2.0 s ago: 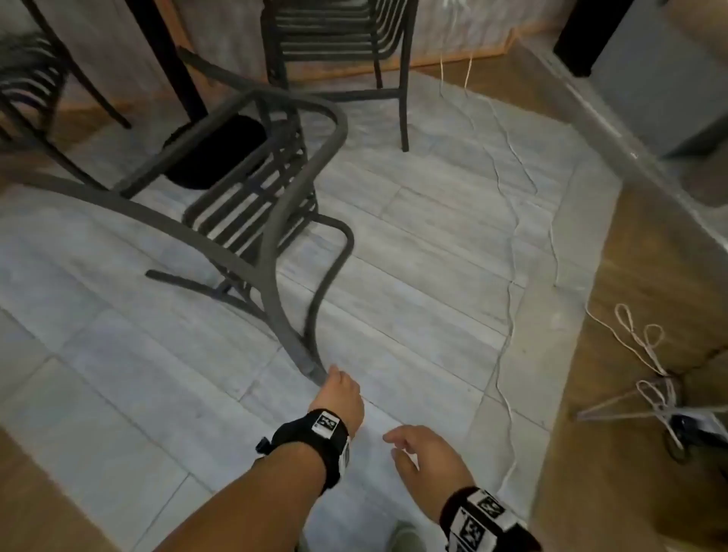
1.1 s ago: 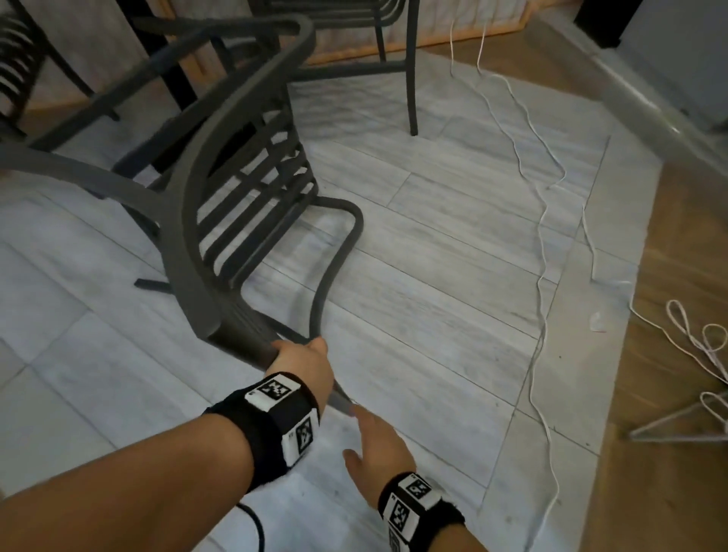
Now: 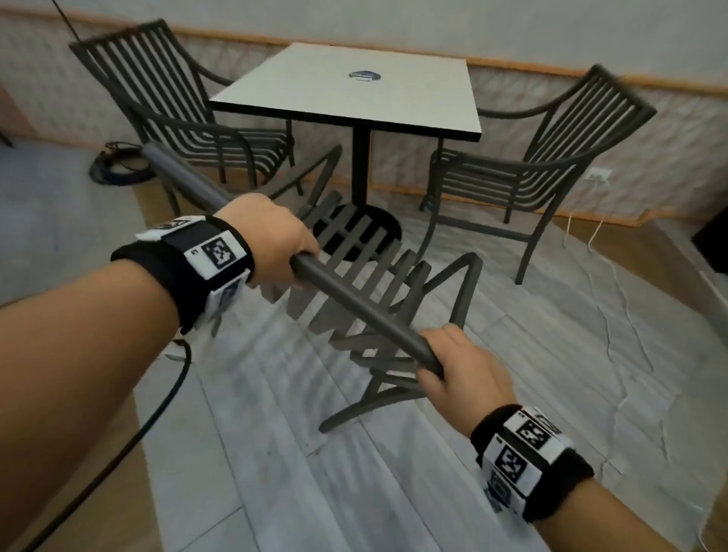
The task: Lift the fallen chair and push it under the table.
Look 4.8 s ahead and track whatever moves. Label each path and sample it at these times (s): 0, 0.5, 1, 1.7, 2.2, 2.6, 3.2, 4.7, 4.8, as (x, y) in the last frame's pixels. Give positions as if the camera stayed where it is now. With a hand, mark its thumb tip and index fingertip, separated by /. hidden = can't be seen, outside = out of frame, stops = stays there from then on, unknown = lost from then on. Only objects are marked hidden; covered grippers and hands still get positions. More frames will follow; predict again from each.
dark slatted metal armchair: (347, 290) (314, 305) (301, 291) (317, 236) (322, 209) (327, 193) (328, 199) (330, 216) (332, 218)
left hand: (310, 283)/(302, 273) (216, 316)/(216, 313) (233, 306)/(245, 295) (267, 220)/(264, 221) (276, 173)/(280, 177) (281, 146)/(286, 154) (283, 141)/(283, 143) (207, 116)/(210, 121) (206, 118)/(210, 127)
right hand: (419, 367)/(413, 354) (355, 344)/(344, 322) (269, 309)/(271, 302) (285, 214)/(296, 213) (295, 170)/(307, 168) (298, 146)/(311, 146) (299, 142)/(313, 141) (400, 142)/(410, 139) (400, 143)/(411, 140)

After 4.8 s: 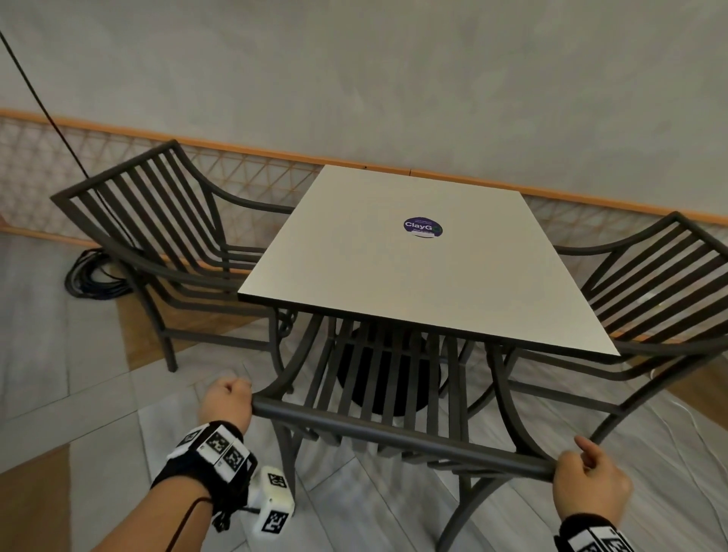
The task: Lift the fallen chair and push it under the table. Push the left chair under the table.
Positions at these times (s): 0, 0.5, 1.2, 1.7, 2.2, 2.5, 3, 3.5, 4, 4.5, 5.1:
dark slatted metal armchair: (188, 259) (188, 259) (188, 259) (188, 259) (188, 259) (188, 259) (191, 253) (200, 252) (219, 252) (221, 255) (247, 244)

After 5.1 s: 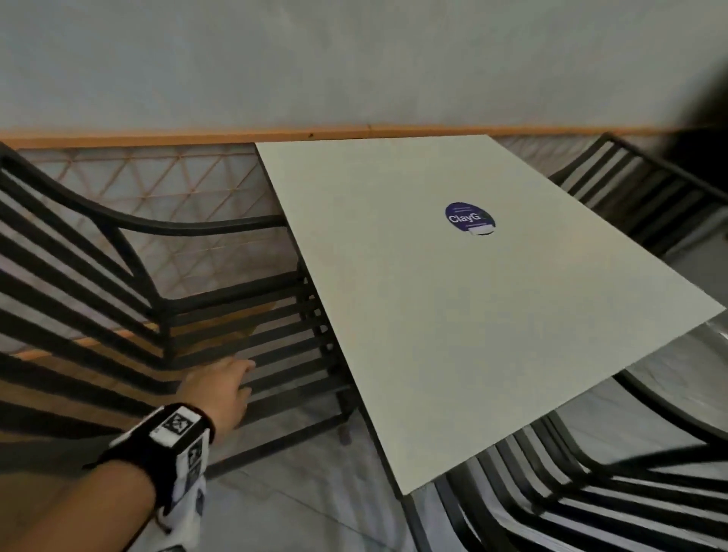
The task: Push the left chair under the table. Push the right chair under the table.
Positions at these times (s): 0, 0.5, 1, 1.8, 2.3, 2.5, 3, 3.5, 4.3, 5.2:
dark slatted metal armchair: (631, 199) (631, 199) (631, 199) (631, 199) (631, 199) (631, 199) (634, 240) (610, 242) (590, 246) (577, 251)

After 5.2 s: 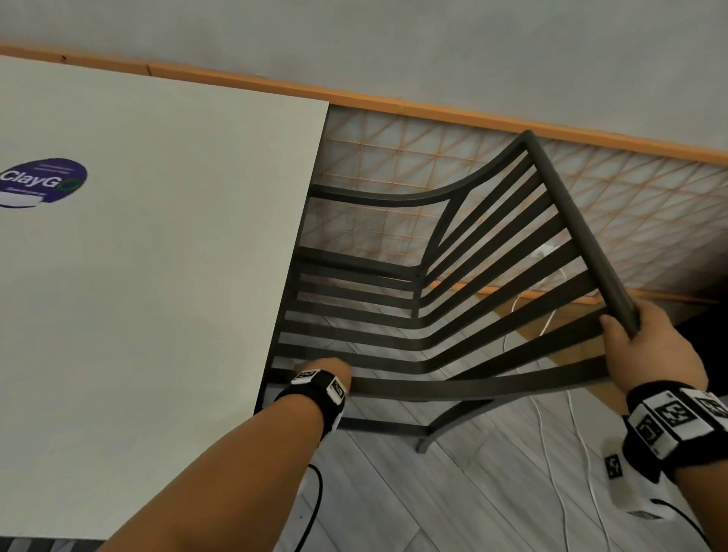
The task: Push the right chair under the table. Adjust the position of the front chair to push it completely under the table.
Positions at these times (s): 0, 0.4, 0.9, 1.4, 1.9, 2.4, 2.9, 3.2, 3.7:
dark slatted metal armchair: (0, 500) (0, 500) (0, 500) (0, 500) outside outside outside (2, 537) outside
left hand: (333, 399)/(331, 388) (379, 373)/(384, 368) outside/(146, 550) unknown
right hand: (608, 317)/(623, 314) (582, 390)/(618, 342) outside unknown

